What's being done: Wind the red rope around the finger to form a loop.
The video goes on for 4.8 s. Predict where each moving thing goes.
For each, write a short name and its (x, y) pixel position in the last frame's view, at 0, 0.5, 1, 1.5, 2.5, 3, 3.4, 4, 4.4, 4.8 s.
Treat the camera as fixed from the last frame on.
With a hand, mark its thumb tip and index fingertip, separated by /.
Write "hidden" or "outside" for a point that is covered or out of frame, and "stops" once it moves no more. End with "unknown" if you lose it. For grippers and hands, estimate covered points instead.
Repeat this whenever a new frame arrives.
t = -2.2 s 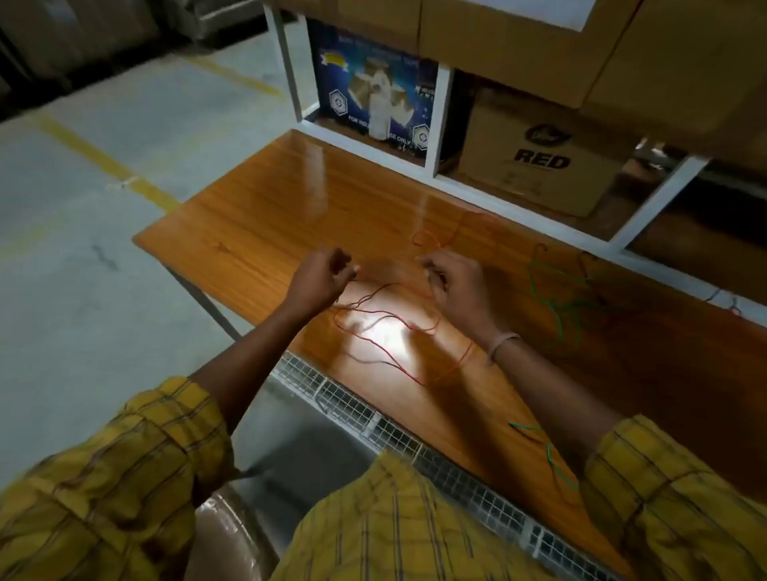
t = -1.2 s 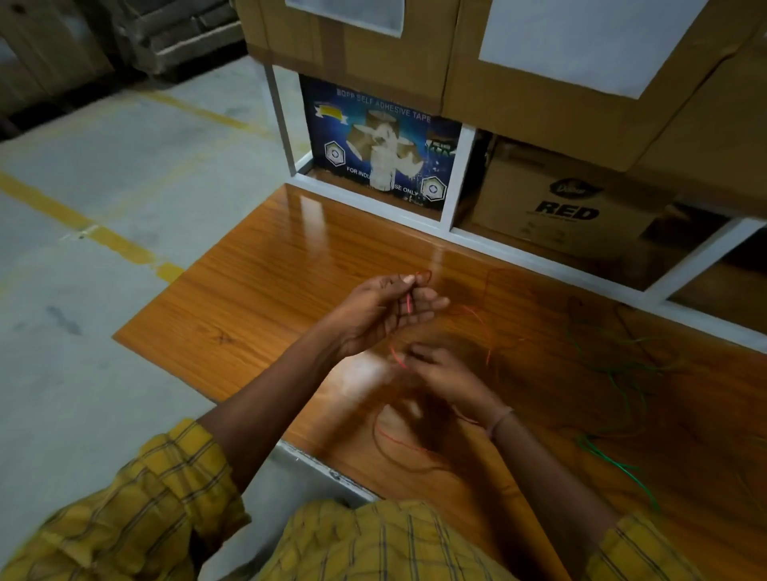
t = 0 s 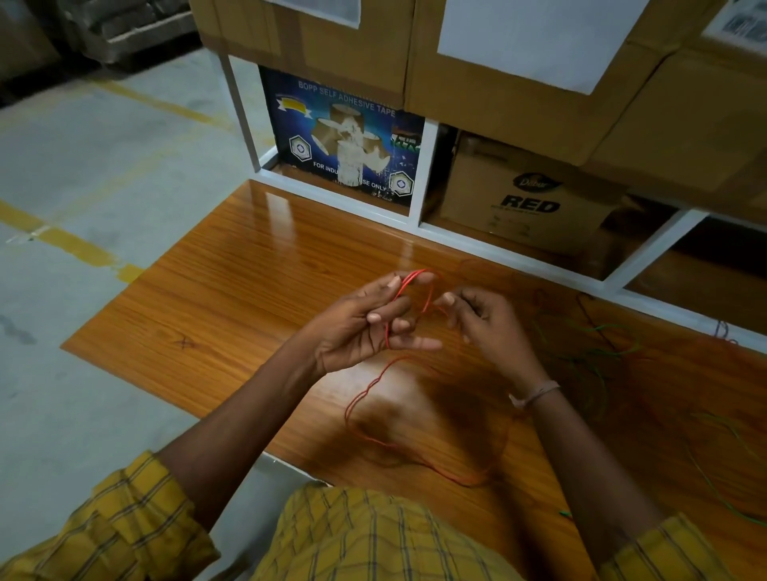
red rope: (407, 283) (423, 288) (443, 283) (438, 277) (442, 301) (436, 282) (427, 273) (434, 310) (436, 298) (428, 285)
left hand: (402, 289)/(433, 284) (418, 253)/(434, 236) (433, 284)/(453, 275) (438, 273)/(463, 258) (446, 290)/(469, 294) (423, 228)/(472, 257) (395, 219)/(440, 240) (424, 261)/(462, 303) (376, 235)/(475, 285) (361, 235)/(445, 252)
right hand: (449, 295)/(439, 310) (432, 378)/(426, 367) (504, 257)/(493, 268) (469, 280)/(458, 298) (481, 267)/(483, 272) (457, 315)/(450, 335) (432, 362)/(423, 368) (497, 270)/(483, 285) (461, 317)/(455, 338) (434, 368)/(420, 367)

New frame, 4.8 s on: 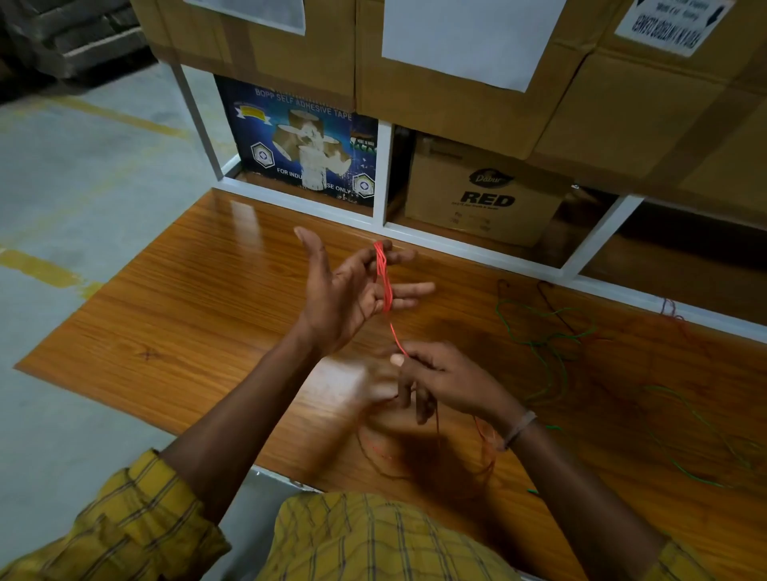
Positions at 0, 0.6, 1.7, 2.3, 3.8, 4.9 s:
red rope: (383, 279) (391, 300) (383, 268) (373, 294) (379, 297) (373, 277)
left hand: (313, 233)/(399, 247) (376, 262)/(415, 277) (300, 215)/(412, 233) (356, 258)/(398, 272) (360, 251)/(403, 275) (313, 223)/(395, 246)
right hand: (395, 358)/(383, 360) (456, 349)/(444, 338) (399, 333)/(384, 340) (420, 316)/(425, 324) (420, 344)/(424, 350) (388, 358)/(372, 350)

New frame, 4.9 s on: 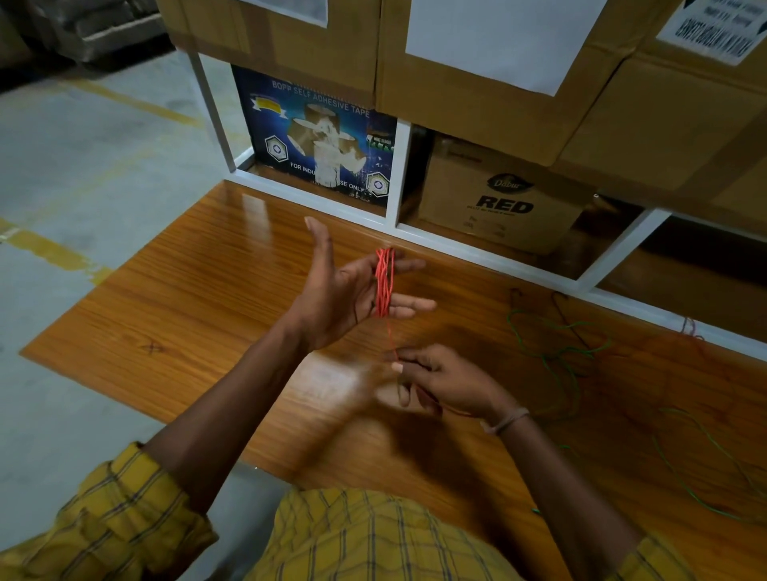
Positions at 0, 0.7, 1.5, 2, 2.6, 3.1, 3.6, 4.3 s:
red rope: (385, 281) (394, 323) (396, 278) (427, 320) (462, 315) (526, 321) (578, 389) (540, 315)
left hand: (325, 224)/(409, 251) (379, 277)/(428, 306) (331, 230)/(411, 249) (422, 277)/(457, 294) (405, 246)/(507, 301) (510, 283)/(528, 281) (601, 364)/(588, 366) (498, 281)/(572, 289)
right hand: (395, 366)/(379, 356) (445, 273)/(441, 288) (410, 372)/(413, 381) (486, 299)/(481, 307) (487, 322)/(475, 329) (549, 421)/(547, 411) (643, 308)/(639, 314) (541, 410)/(543, 424)

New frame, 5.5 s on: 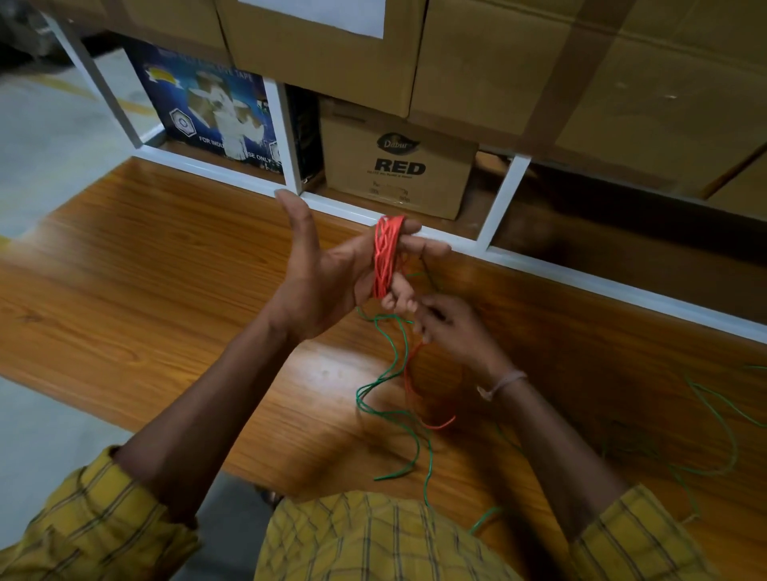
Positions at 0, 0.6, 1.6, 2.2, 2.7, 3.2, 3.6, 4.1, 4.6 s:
red rope: (386, 255) (366, 262) (374, 237) (375, 268) (400, 304) (369, 239) (368, 257) (381, 314) (379, 262)
left hand: (299, 201)/(426, 236) (348, 227)/(401, 248) (282, 188)/(406, 208) (367, 236)/(402, 271) (357, 238)/(439, 300) (290, 187)/(402, 213) (351, 224)/(401, 252) (359, 247)/(419, 312) (299, 198)/(414, 237)
right hand: (408, 305)/(403, 316) (425, 311)/(426, 318) (399, 316)/(379, 327) (440, 326)/(418, 316) (447, 239)/(440, 247) (389, 342)/(381, 357) (430, 361)/(390, 334) (472, 241)/(451, 253) (402, 314)/(398, 333)

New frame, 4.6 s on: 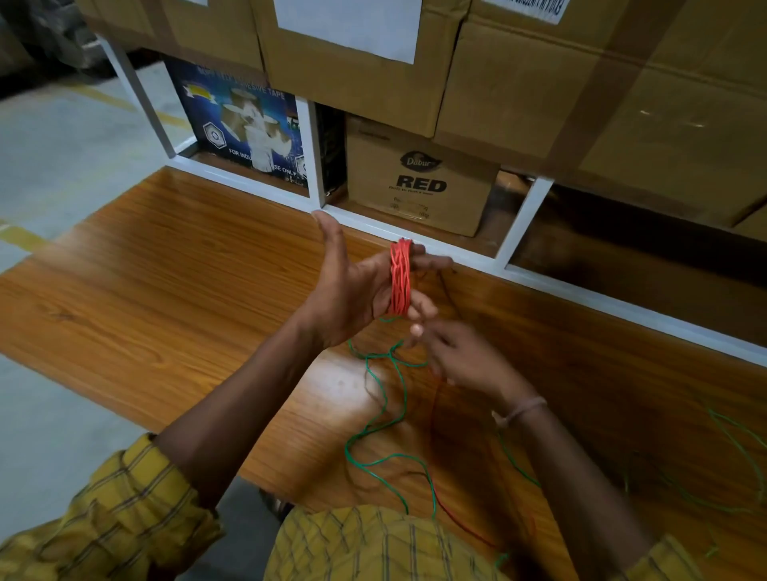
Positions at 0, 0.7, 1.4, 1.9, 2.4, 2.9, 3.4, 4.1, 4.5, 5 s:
red rope: (400, 277) (405, 317) (388, 257) (401, 313) (405, 283) (384, 262) (398, 321) (398, 272) (375, 255) (403, 313)
left hand: (329, 214)/(436, 254) (383, 265)/(446, 295) (323, 199)/(427, 235) (386, 264)/(438, 301) (332, 221)/(446, 267) (361, 221)/(411, 246) (376, 264)/(431, 319) (320, 212)/(434, 252) (307, 220)/(392, 235) (390, 288)/(426, 317)
right hand: (420, 329)/(416, 348) (468, 254)/(457, 267) (402, 358)/(405, 372) (468, 263)/(460, 281) (436, 303)/(424, 315) (408, 369)/(393, 364) (447, 273)/(449, 282) (409, 318)/(389, 331) (399, 337)/(392, 349) (448, 288)/(438, 307)

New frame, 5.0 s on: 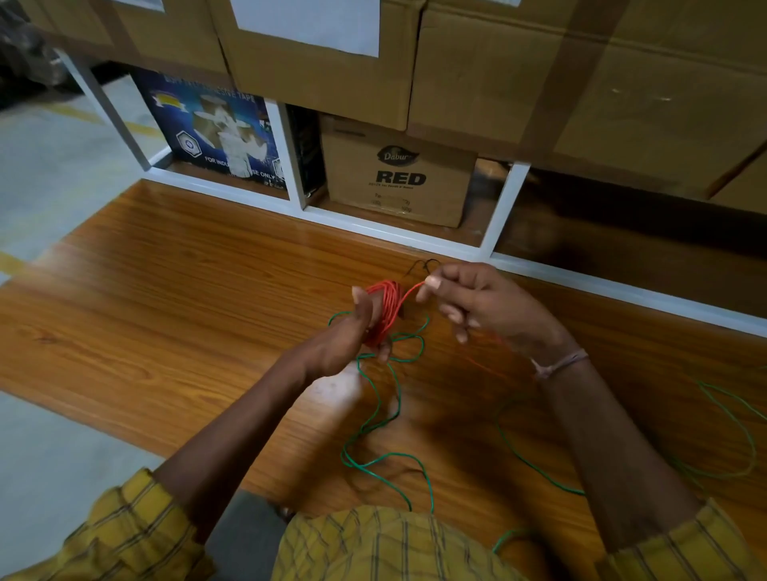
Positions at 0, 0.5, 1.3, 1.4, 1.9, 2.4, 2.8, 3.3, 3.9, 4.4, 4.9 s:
red rope: (386, 310) (396, 298) (359, 273) (368, 288) (395, 306) (363, 250) (373, 284) (382, 316) (368, 253) (374, 290) (377, 314)
left hand: (368, 287)/(411, 313) (314, 238)/(436, 283) (346, 248)/(386, 270) (351, 261)/(389, 296) (332, 239)/(437, 289) (324, 212)/(401, 231) (369, 264)/(395, 297) (352, 258)/(420, 315) (295, 199)/(404, 225) (363, 266)/(383, 313) (336, 254)/(417, 303)
right hand: (429, 282)/(421, 302) (427, 272)/(423, 284) (405, 326)/(417, 339) (422, 300)/(429, 309) (434, 274)/(424, 274) (384, 363)/(386, 372) (428, 311)/(433, 318) (444, 248)/(448, 254) (372, 343)/(377, 353) (429, 281)/(430, 286) (469, 214)/(473, 222)

